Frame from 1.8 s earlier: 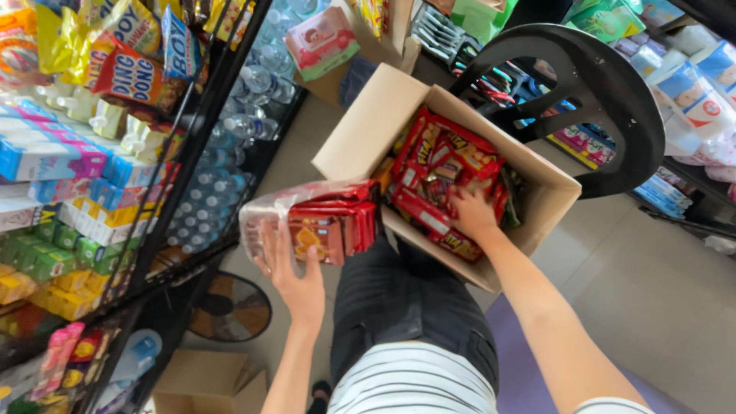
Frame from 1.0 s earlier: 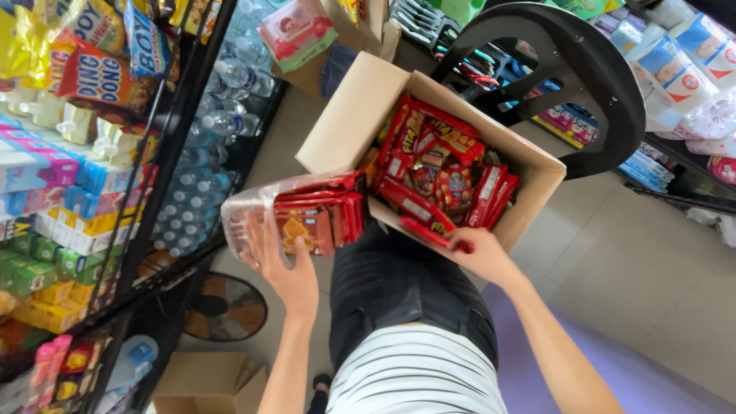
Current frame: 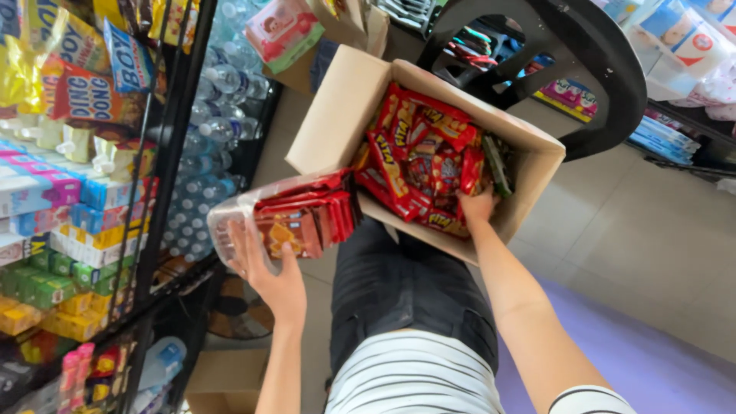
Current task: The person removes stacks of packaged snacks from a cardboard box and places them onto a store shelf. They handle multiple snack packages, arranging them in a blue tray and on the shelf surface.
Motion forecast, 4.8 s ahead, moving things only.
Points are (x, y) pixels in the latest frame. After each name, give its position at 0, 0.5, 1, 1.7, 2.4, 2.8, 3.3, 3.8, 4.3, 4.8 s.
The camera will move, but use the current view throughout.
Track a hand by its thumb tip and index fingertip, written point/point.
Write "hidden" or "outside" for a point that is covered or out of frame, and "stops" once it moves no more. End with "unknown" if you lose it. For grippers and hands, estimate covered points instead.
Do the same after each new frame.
clear plastic tub of red and brown snack packs: (285, 221) (293, 218) (295, 215) (285, 217) (248, 234) (256, 234) (267, 228) (278, 219) (286, 216) (282, 222)
brown cracker pack: hidden hidden hidden hidden (314, 227) (278, 238) (259, 243) (269, 240) (271, 239) (266, 248)
red Fita cracker pack: (471, 173) (492, 183) (473, 169) (445, 167) stops
green snack pack: (498, 166) (498, 166) (498, 166) (498, 166) (498, 166) (498, 166) (498, 166) (488, 146) (492, 146) (494, 155)
left hand: (288, 245)/(247, 218) (293, 243)/(251, 218) (293, 244)/(249, 217) (288, 245)/(244, 222) (245, 258)/(238, 223) (280, 248)/(230, 228) (281, 249)/(230, 229) (284, 247)/(231, 227) (289, 246)/(232, 227) (283, 255)/(227, 233)
right hand: (458, 190)/(490, 179) (468, 177)/(473, 172) (467, 184)/(486, 173) (471, 220)/(472, 197) (348, 223)/(346, 223) (286, 250)/(299, 247) (429, 194)/(431, 189) (467, 172)/(488, 161) (468, 167)/(504, 151) (473, 175)/(495, 171)

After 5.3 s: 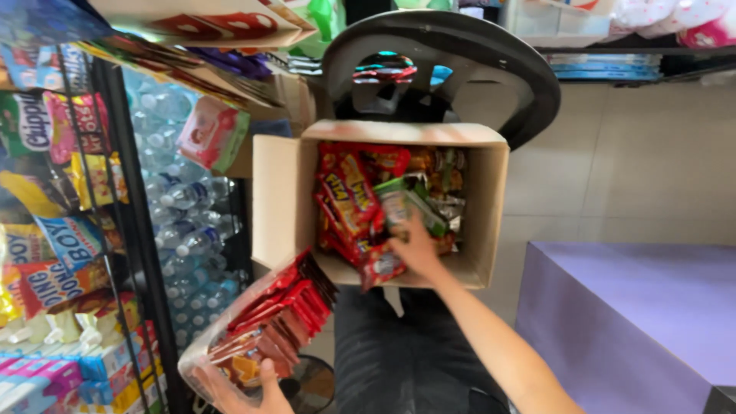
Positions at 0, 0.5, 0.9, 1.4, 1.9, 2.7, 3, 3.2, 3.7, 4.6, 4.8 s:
clear plastic tub of red and brown snack packs: (261, 335) (246, 341) (232, 345) (227, 349) (212, 357) (212, 355) (214, 352) (217, 351) (223, 348) (216, 355) (206, 358)
brown cracker pack: (244, 366) (229, 370) (224, 372) (230, 376) (215, 378) (216, 379) (218, 376) (218, 373) (227, 373) (219, 386) (210, 386)
green snack pack: (403, 205) (353, 217) hidden hidden hidden hidden hidden hidden hidden hidden hidden
left hand: (269, 358)/(205, 365) (257, 365)/(195, 367) (253, 368)/(194, 370) (257, 372)/(204, 375) (245, 371)/(191, 378) (246, 371)/(191, 382) (248, 370)/(193, 379) (246, 370)/(191, 377) (257, 369)/(202, 376) (251, 378)/(192, 392) (242, 379)/(182, 392)
right hand: (392, 241)/(397, 222) (368, 251)/(375, 204) (418, 216)/(432, 183) (372, 244)/(348, 230) (442, 230)/(440, 222) (347, 235)/(325, 227) (337, 251)/(325, 225) (356, 249)/(338, 230) (366, 206)/(366, 203) (337, 196)/(320, 193) (332, 193)/(313, 193)

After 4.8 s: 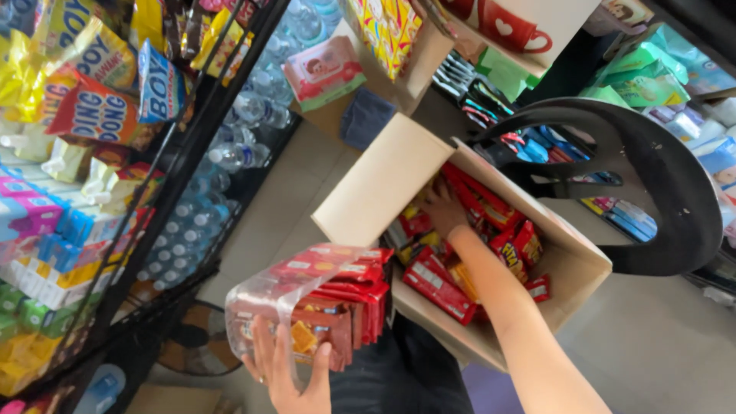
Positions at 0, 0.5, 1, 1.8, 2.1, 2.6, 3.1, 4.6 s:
clear plastic tub of red and brown snack packs: (309, 307) (300, 341) (246, 412) (95, 345) outside hidden hidden hidden
brown cracker pack: (302, 335) (302, 344) (260, 378) (126, 321) outside hidden hidden hidden
left hand: (327, 345)/(282, 326) (327, 351)/(284, 330) (291, 377)/(239, 361) (34, 396)/outside outside unknown
right hand: (431, 214)/(414, 201) (469, 276)/(458, 260) (486, 309)/(478, 293) (253, 253)/(229, 257) (185, 304)/(180, 291) outside unknown

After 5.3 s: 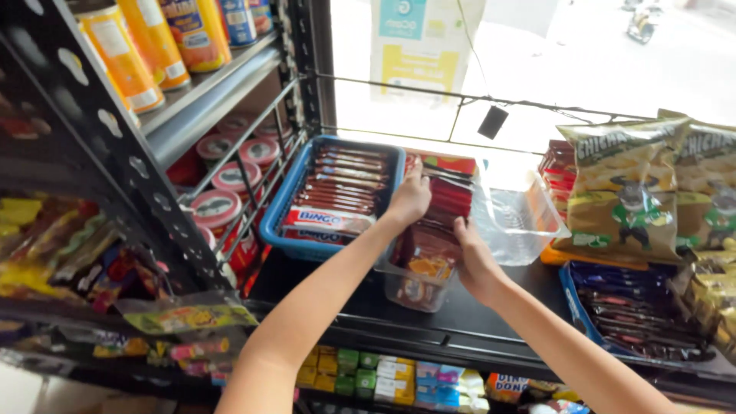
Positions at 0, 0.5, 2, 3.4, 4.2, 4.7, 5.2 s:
clear plastic tub of red and brown snack packs: (431, 236) (381, 229) (391, 174) hidden hidden hidden hidden
brown cracker pack: (427, 266) (390, 261) hidden hidden hidden hidden hidden
clear plastic tub: (516, 214) (516, 214) (496, 224) outside outside outside outside
left hand: (427, 176)/(416, 159) (412, 186)/(397, 151) (441, 258)/(447, 186) outside outside outside outside
right hand: (462, 219)/(448, 212) (409, 269)/(428, 232) (490, 240)/(501, 203) outside outside outside outside

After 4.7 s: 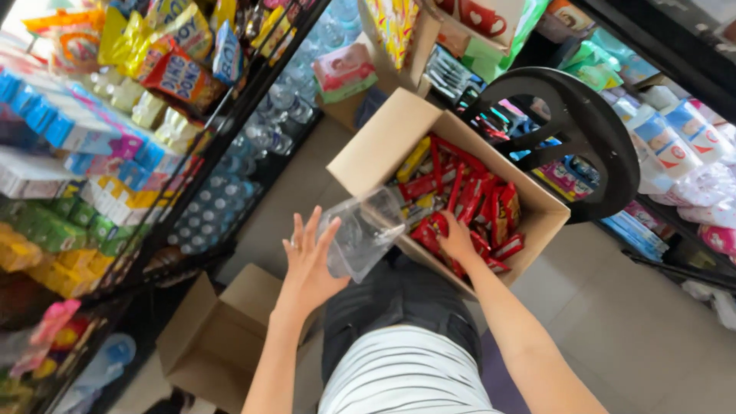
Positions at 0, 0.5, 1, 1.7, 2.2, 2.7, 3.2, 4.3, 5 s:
clear plastic tub: (363, 231) (360, 233) (346, 223) (322, 222) (314, 227) (309, 241) (304, 245) (334, 217) (354, 212)
yellow Mallows snack pack: (422, 208) (422, 208) (422, 208) (368, 194) (346, 212) (310, 222) (321, 218) (330, 196) (327, 132)
left hand: (348, 279)/(337, 220) (344, 278)/(331, 224) (334, 272)/(327, 221) (311, 270)/(306, 215) (298, 270)/(292, 218) (298, 272)/(301, 226) (301, 273)/(309, 231) (354, 232)/(311, 199) (368, 231)/(325, 199)
right hand: (438, 236)/(443, 211) (458, 212)/(462, 204) (402, 188)/(396, 183) (403, 196)/(396, 179) (392, 203)/(389, 189) (351, 199)/(359, 181) (345, 200)/(356, 189) (360, 220)/(350, 216) (410, 159)/(412, 156)

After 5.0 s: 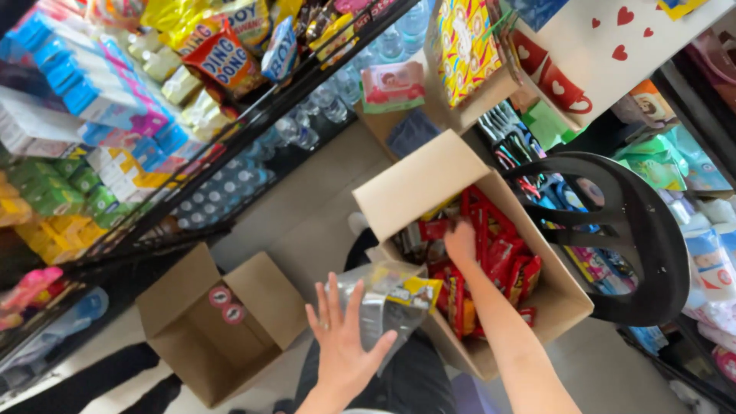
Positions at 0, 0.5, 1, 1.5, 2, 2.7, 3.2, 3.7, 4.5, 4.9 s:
clear plastic tub: (385, 308) (389, 293) (390, 294) (397, 297) (394, 304) (414, 312) (406, 310) (412, 313) (418, 311) (413, 306)
yellow Mallows snack pack: (408, 290) (415, 272) (416, 274) (418, 276) (414, 290) hidden hidden hidden hidden hidden
yellow Mallows snack pack: (437, 210) (437, 210) (459, 197) (490, 249) (441, 304) (472, 309) (522, 342) (514, 324) (517, 311) (510, 302)
left hand: (394, 335)/(358, 283) (394, 330)/(358, 279) (395, 331)/(360, 281) (401, 323)/(380, 276) (398, 320)/(382, 277) (400, 324)/(388, 282) (391, 317)/(382, 275) (384, 326)/(375, 279) (390, 325)/(381, 281) (386, 319)/(377, 275)
right hand: (450, 227)/(453, 223) (434, 230)/(441, 218) (447, 226)/(450, 224) (520, 270)/(524, 258) (432, 281)/(442, 273) (407, 302)/(397, 293) (502, 285)/(502, 282) (502, 286)/(526, 274) (510, 297)/(523, 280) (509, 324)/(516, 325)

